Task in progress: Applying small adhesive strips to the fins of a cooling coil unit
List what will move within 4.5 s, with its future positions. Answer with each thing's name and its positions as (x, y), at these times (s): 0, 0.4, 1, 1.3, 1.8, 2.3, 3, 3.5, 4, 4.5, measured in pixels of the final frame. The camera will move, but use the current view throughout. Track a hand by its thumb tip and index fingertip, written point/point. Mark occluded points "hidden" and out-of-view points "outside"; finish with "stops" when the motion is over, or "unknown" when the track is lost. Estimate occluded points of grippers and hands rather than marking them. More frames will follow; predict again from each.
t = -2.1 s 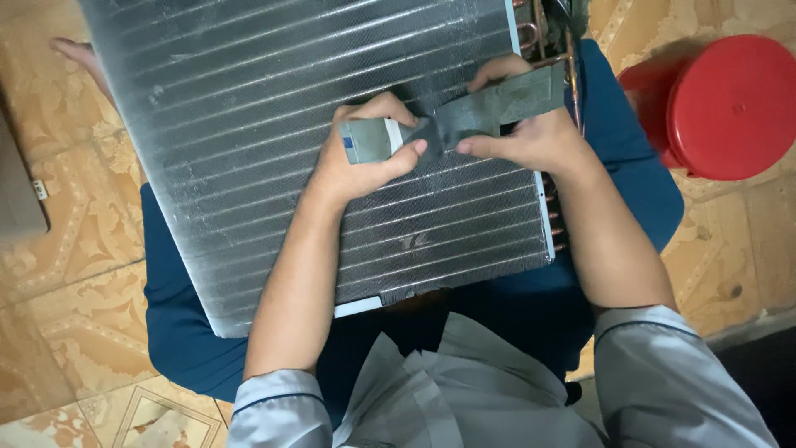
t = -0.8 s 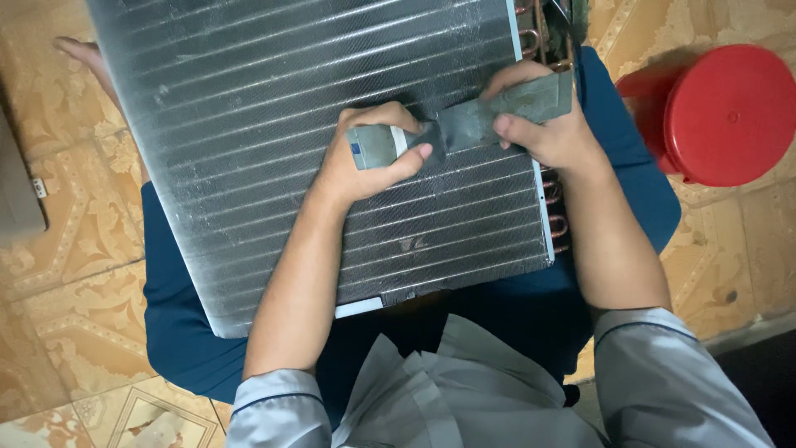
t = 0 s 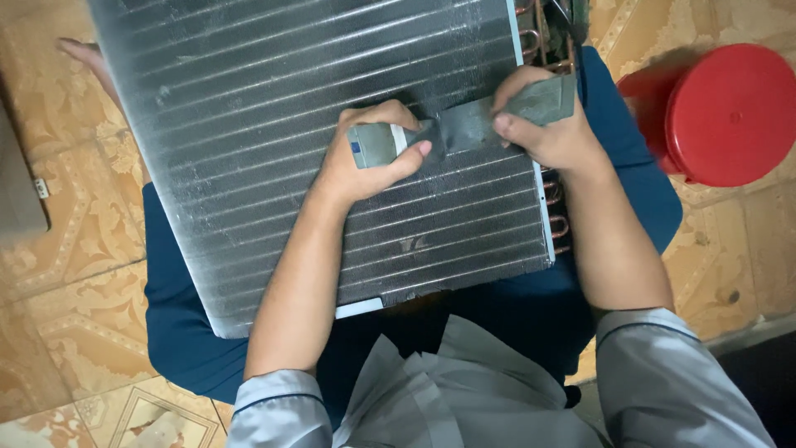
bent metal strip with blue and white patches: (398, 141) (397, 139) (397, 137) (397, 136) (396, 136) (394, 132) (392, 126) (394, 129) (394, 129) (391, 121)
long plain grey metal strip: (509, 112) (510, 113) (509, 115) (506, 115) (504, 115) (510, 109) (511, 105) (512, 105) (517, 100) (545, 75)
left hand: (423, 150)/(412, 140) (425, 147)/(412, 140) (424, 147)/(413, 138) (423, 146)/(412, 137) (423, 148)/(413, 136) (420, 140)/(415, 129) (414, 131)/(413, 117) (416, 135)/(415, 118) (419, 136)/(416, 115) (408, 132)/(409, 95)
right hand: (494, 125)/(500, 108) (493, 124)/(504, 109) (490, 130)/(502, 115) (485, 128)/(499, 114) (484, 129)/(493, 116) (489, 122)/(492, 105) (493, 115)/(492, 98) (499, 112)/(495, 92) (510, 101)/(506, 81) (562, 69)/(547, 54)

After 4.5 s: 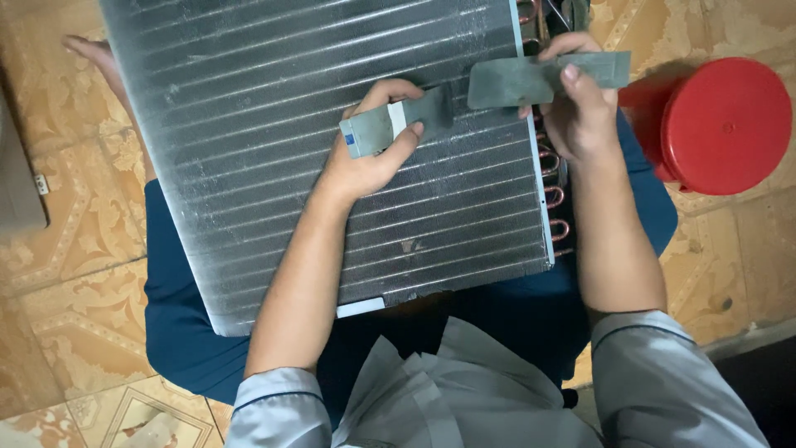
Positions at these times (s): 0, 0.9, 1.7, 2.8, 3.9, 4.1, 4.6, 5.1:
long plain grey metal strip: (549, 78) (534, 90) (533, 89) (530, 94) stops
left hand: (413, 132)/(415, 96) (430, 154)/(418, 94) (433, 153)/(420, 100) (429, 151)/(419, 101) stops
right hand: (565, 73)/(551, 59) (533, 90)/(527, 73) (530, 96)/(526, 74) (524, 103)/(522, 79) (521, 102)/(517, 76) stops

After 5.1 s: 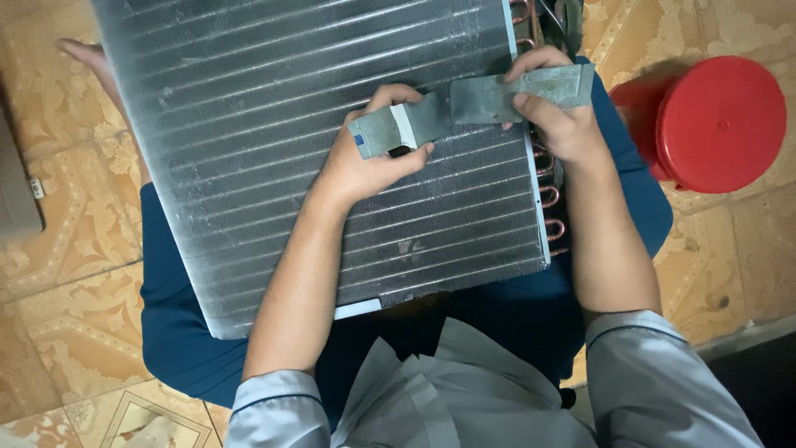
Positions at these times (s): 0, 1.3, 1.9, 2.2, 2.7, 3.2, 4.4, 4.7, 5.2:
bent metal strip with blue and white patches: (400, 126) (383, 159) stops
long plain grey metal strip: (521, 95) (461, 286) stops
left hand: (425, 151)/(417, 102) (249, 94)/(219, 55) (222, 94)/(220, 58) (227, 92)/(222, 54) (227, 91)/(204, 51) (237, 88)/(209, 50) (252, 92)/(229, 53) (251, 91)/(230, 54) (250, 93)/(233, 58)
right hand: (517, 105)/(512, 78) (353, 297)/(408, 228) (293, 262)/(300, 187) (271, 304)/(268, 268) (242, 291)/(235, 276) (210, 252)/(194, 196) (178, 158)/outside (182, 163)/outside (178, 205)/outside

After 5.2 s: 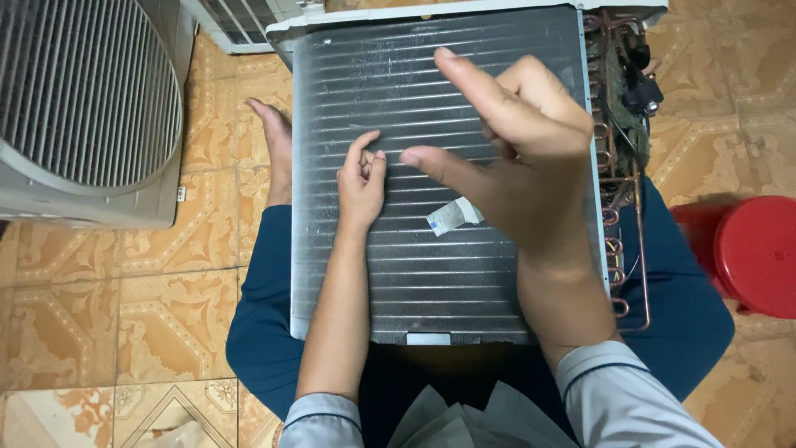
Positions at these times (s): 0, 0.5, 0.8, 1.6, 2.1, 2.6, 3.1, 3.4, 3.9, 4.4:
bent metal strip with blue and white patches: (466, 210) (466, 210) (466, 210) (466, 210) (466, 210) (466, 210) (466, 210) (476, 210) (516, 195) (504, 178)
long plain grey metal strip: (553, 194) (553, 194) (553, 194) (553, 194) (553, 194) (553, 194) (545, 199) (579, 174) (635, 179) (645, 179)
left hand: (380, 156)/(378, 134) (381, 157)/(379, 136) (381, 158)/(382, 141) (380, 159)/(385, 149) (380, 159)/(385, 150) (379, 161)/(385, 153) (385, 172)/(393, 164) (455, 233)/(452, 199) (493, 222)/(501, 187) (459, 216)/(493, 173)
right hand: (397, 161)/(443, 60) (395, 167)/(444, 59) (393, 171)/(443, 54) (390, 175)/(437, 61) (419, 112)/(466, 13) (523, 152)/(530, 107) (517, 269)/(517, 222) (554, 228)/(550, 206) (668, 182)/(650, 185) (642, 200)/(645, 166)

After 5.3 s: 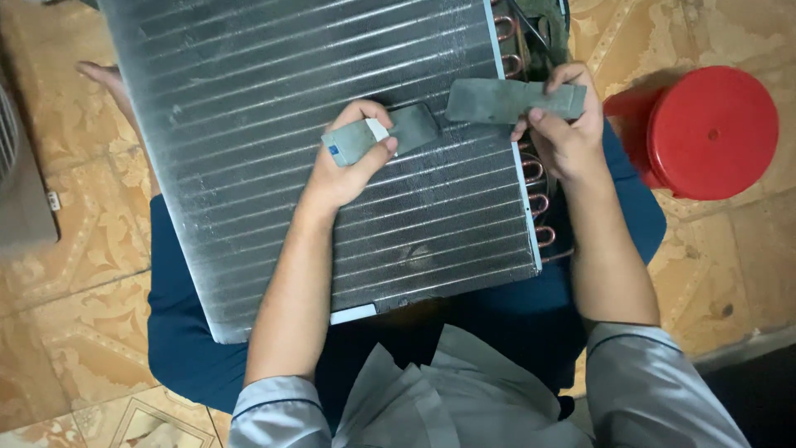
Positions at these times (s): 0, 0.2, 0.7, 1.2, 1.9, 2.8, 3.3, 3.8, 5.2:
bent metal strip with blue and white patches: (379, 133) (384, 134) (390, 139) (390, 140) (389, 140) (390, 140) (391, 140) (391, 142) (395, 148)
long plain grey metal strip: (516, 102) (515, 103) (513, 107) (510, 112) (509, 113) (514, 111) (513, 113) stops
left hand: (391, 148)/(389, 128) (395, 151)/(393, 131) (402, 156)/(395, 137) (402, 156)/(396, 139) (401, 154)/(395, 137) (403, 156)/(398, 140) (403, 156)/(398, 142) (403, 157)/(400, 142) (418, 158)/(404, 139)
right hand: (531, 115)/(554, 88) (532, 117)/(547, 85) (533, 115)/(537, 88) (530, 123)/(535, 96) (528, 119)/(533, 94) (532, 122)/(540, 96) (532, 123)/(540, 100) (529, 125)/(539, 105) (523, 120)/(540, 108)

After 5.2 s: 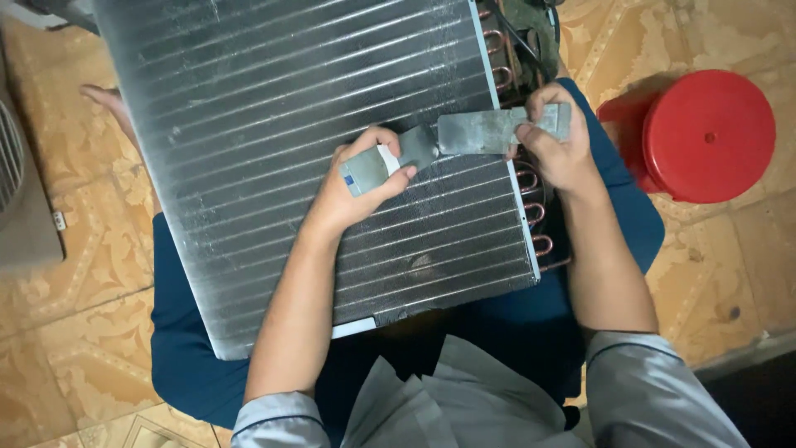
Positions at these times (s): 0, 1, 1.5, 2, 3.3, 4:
right hand: (516, 127)/(532, 116) (520, 123)/(534, 105) (520, 125)/(535, 108) (516, 121)/(533, 110) (488, 156)/(495, 109) (484, 157)/(493, 110)

